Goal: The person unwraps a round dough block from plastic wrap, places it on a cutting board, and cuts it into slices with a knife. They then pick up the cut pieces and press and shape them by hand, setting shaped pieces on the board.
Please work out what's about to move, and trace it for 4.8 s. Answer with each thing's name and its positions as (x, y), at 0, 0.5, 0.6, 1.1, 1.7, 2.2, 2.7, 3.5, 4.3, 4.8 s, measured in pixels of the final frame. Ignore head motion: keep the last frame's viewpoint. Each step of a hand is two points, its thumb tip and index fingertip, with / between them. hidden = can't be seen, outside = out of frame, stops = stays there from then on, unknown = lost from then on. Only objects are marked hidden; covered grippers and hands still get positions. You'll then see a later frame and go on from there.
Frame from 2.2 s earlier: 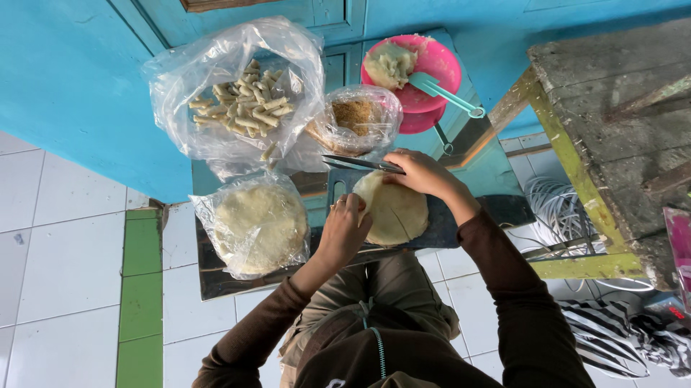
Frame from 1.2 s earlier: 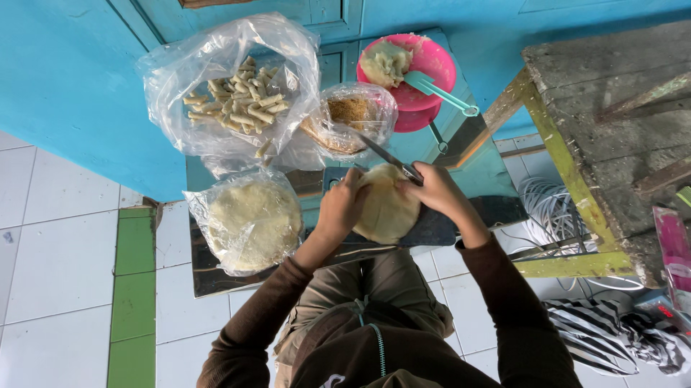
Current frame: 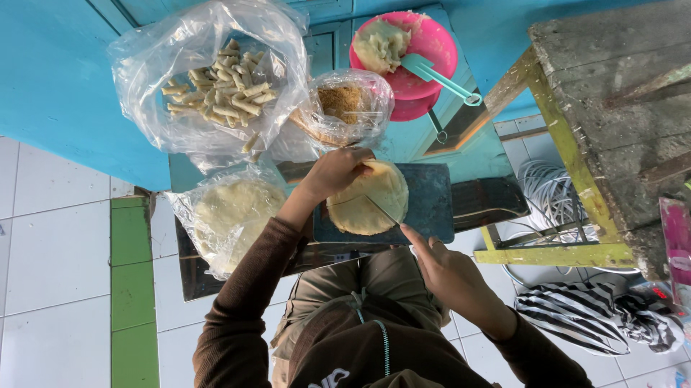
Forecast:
left hand: (370, 171)/(369, 160) (372, 172)/(372, 162) (373, 173)/(373, 162) (379, 172)/(378, 162) (366, 187)/(365, 162) (366, 204)/(359, 196) (361, 208)/(344, 201) (372, 208)/(375, 194) (378, 204)/(379, 189) (379, 207)/(383, 191)

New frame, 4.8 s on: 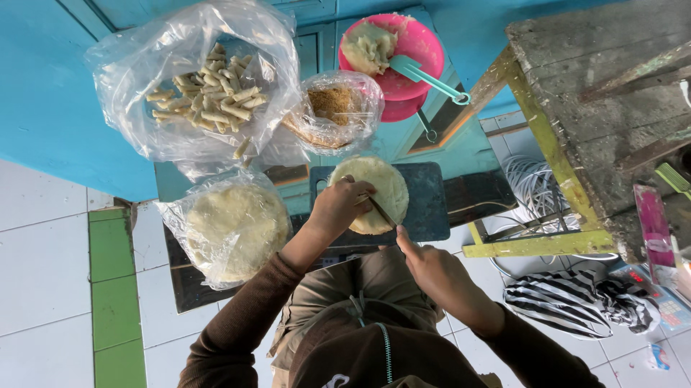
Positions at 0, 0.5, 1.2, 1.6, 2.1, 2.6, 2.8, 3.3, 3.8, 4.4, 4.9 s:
kitchen knife: (392, 223) (394, 225) (399, 235) (396, 183) (365, 156) (355, 159) (350, 152) (386, 167) (421, 215) (420, 225) (420, 225)
stack of dough wrappers: (368, 195) (369, 194) (368, 192) (363, 190) (361, 188) (359, 187) (366, 186) (366, 186) (387, 207) (387, 213) (388, 216)
wedge of dough wrappers: hidden hidden hidden hidden (358, 221) (320, 234) (333, 230) stops
left hand: (369, 207)/(372, 191) (373, 204)/(375, 188) (369, 202)/(373, 187) (362, 203)/(342, 179) (354, 212)/(335, 188) (315, 227)/(302, 197) (329, 219)/(323, 197) (343, 187)/(331, 173) (388, 183)/(401, 166) (385, 186)/(404, 171) (387, 188)/(409, 176)
right hand: (406, 258)/(403, 227) (406, 261)/(403, 231) (413, 274)/(410, 243) (401, 208)/(409, 181) (366, 168)/(374, 167) (355, 177)/(365, 169) (359, 166)/(369, 150) (385, 191)/(399, 174) (429, 240)/(438, 237) (424, 248)/(434, 245) (433, 243)/(439, 237)

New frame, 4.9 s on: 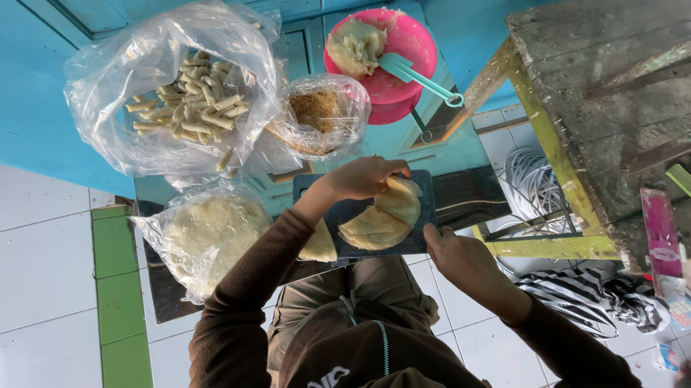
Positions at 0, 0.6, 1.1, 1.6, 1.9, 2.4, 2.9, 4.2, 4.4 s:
kitchen knife: (417, 226) (415, 229) (421, 233) (406, 221) (434, 239) (446, 249) (611, 128) (620, 137) (620, 137)
stack of dough wrappers: (384, 217) (385, 218) (385, 218) (383, 213) (383, 212) (383, 211) (388, 202) (408, 187) (425, 195)
wedge of dough wrappers: hidden hidden hidden hidden hidden hidden hidden (384, 233) (334, 220)
left hand: (384, 188)/(406, 176) (385, 232)/(403, 214) (381, 231)/(400, 213) (381, 228)/(401, 207) (379, 227)/(403, 206) (379, 223)/(400, 204) (381, 214)/(377, 200) (377, 225)/(367, 198) (333, 221)/(313, 196)
right hand: (430, 245)/(436, 239) (425, 244)/(434, 240) (428, 245)/(437, 239) (416, 235)/(419, 227) (445, 256)/(456, 253) (462, 268)/(470, 262) (591, 148)/(612, 127) (397, 171)/(398, 159) (427, 178)/(432, 168)

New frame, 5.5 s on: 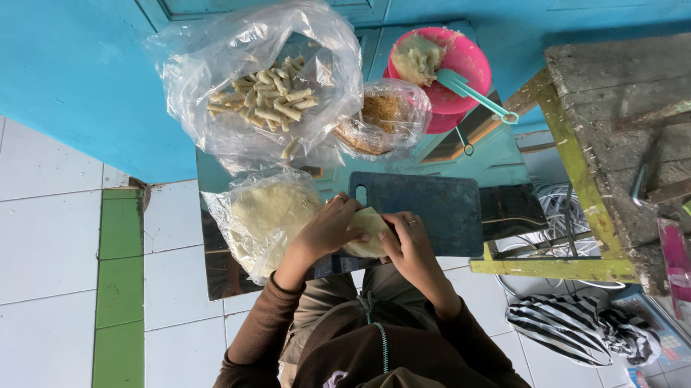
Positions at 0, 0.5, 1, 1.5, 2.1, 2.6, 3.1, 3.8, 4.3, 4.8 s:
dark blue cutting board: (416, 213) (416, 213) (423, 220) (396, 194) (409, 196) (406, 192) (400, 198) (406, 197) stops
stack of dough wrappers: (367, 233) (368, 240) (372, 260) (371, 246) (408, 258) (409, 258) (391, 214) (392, 194) (439, 192) (425, 197)
small dough wrapper piece: hidden hidden hidden hidden hidden hidden hidden hidden (365, 198) (360, 213)
left hand: (367, 238)/(362, 206) (367, 243)/(363, 218) (377, 263)/(365, 240) (374, 247)/(357, 229) (410, 260)/(395, 237) (412, 263)/(397, 238) (397, 223)/(387, 194) (357, 190)/(362, 187) (359, 188)/(363, 186) (345, 225)/(358, 210)
right hand: (382, 235)/(385, 217) (368, 249)/(378, 221) (376, 265)/(386, 240) (376, 238)/(374, 224) (413, 198)/(423, 181) (412, 185)/(417, 175) (427, 201)/(400, 196) (405, 191)/(408, 178) (447, 192)/(459, 177) (437, 191)/(441, 171)

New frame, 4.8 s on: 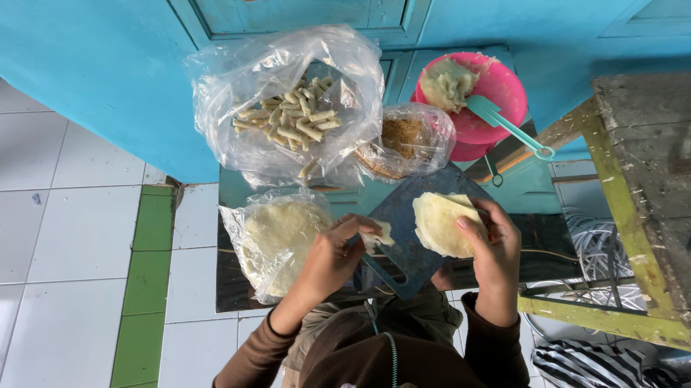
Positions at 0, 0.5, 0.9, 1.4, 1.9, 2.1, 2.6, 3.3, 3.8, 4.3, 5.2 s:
stack of dough wrappers: (447, 224) (386, 262) (456, 256) (389, 251) (395, 247) (398, 248) (394, 251) (398, 253) (396, 253) (400, 257) (400, 257)
thin dough wrapper piece: hidden hidden hidden hidden hidden hidden hidden hidden hidden (478, 205) (423, 201)
left hand: (360, 246)/(374, 232) (357, 244)/(364, 244) (343, 218)/(373, 205) (329, 222)/(375, 197) (389, 251)/(377, 202) (383, 243)/(368, 202) (367, 243)/(366, 228) (362, 265)/(354, 251) (366, 265)/(359, 249) (360, 253)/(355, 244) (399, 214)/(395, 201)
right hand: (461, 220)/(467, 199) (399, 255)/(395, 238) (472, 259)/(471, 239) (383, 253)/(407, 222) (390, 251)/(404, 228) (436, 221)/(462, 198) (389, 273)/(392, 259) (385, 274)/(384, 267) (390, 267)/(398, 263) (495, 198)/(492, 196) (436, 192)/(443, 184)

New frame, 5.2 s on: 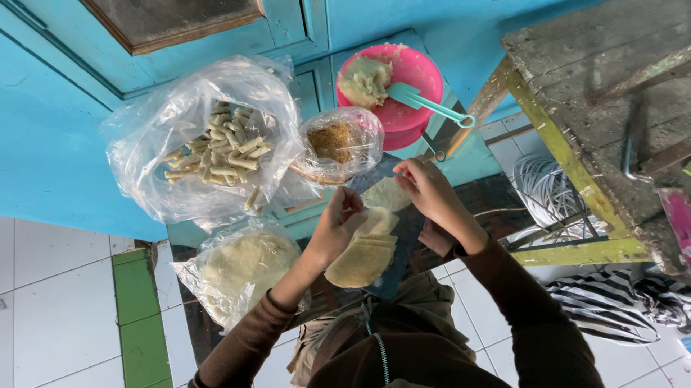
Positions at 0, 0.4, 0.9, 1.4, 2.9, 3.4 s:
thin dough wrapper piece: (387, 194) (374, 186) (384, 188) (377, 192) (387, 188) (387, 188)
thin dough wrapper piece: (375, 222) (359, 219) (377, 184) (373, 187) (387, 194) hidden
thin dough wrapper piece: hidden hidden hidden hidden (380, 238) (390, 202)
left hand: (366, 213)/(359, 202) (344, 211)/(338, 205) (367, 184)/(359, 172) (354, 194)/(347, 180) (367, 236)/(357, 226) (378, 204)/(370, 190)
right hand: (396, 181)/(400, 172) (380, 179)/(389, 166) (385, 178)/(387, 177) (382, 184)/(394, 161) (394, 227)/(394, 218) (398, 193)/(404, 177)

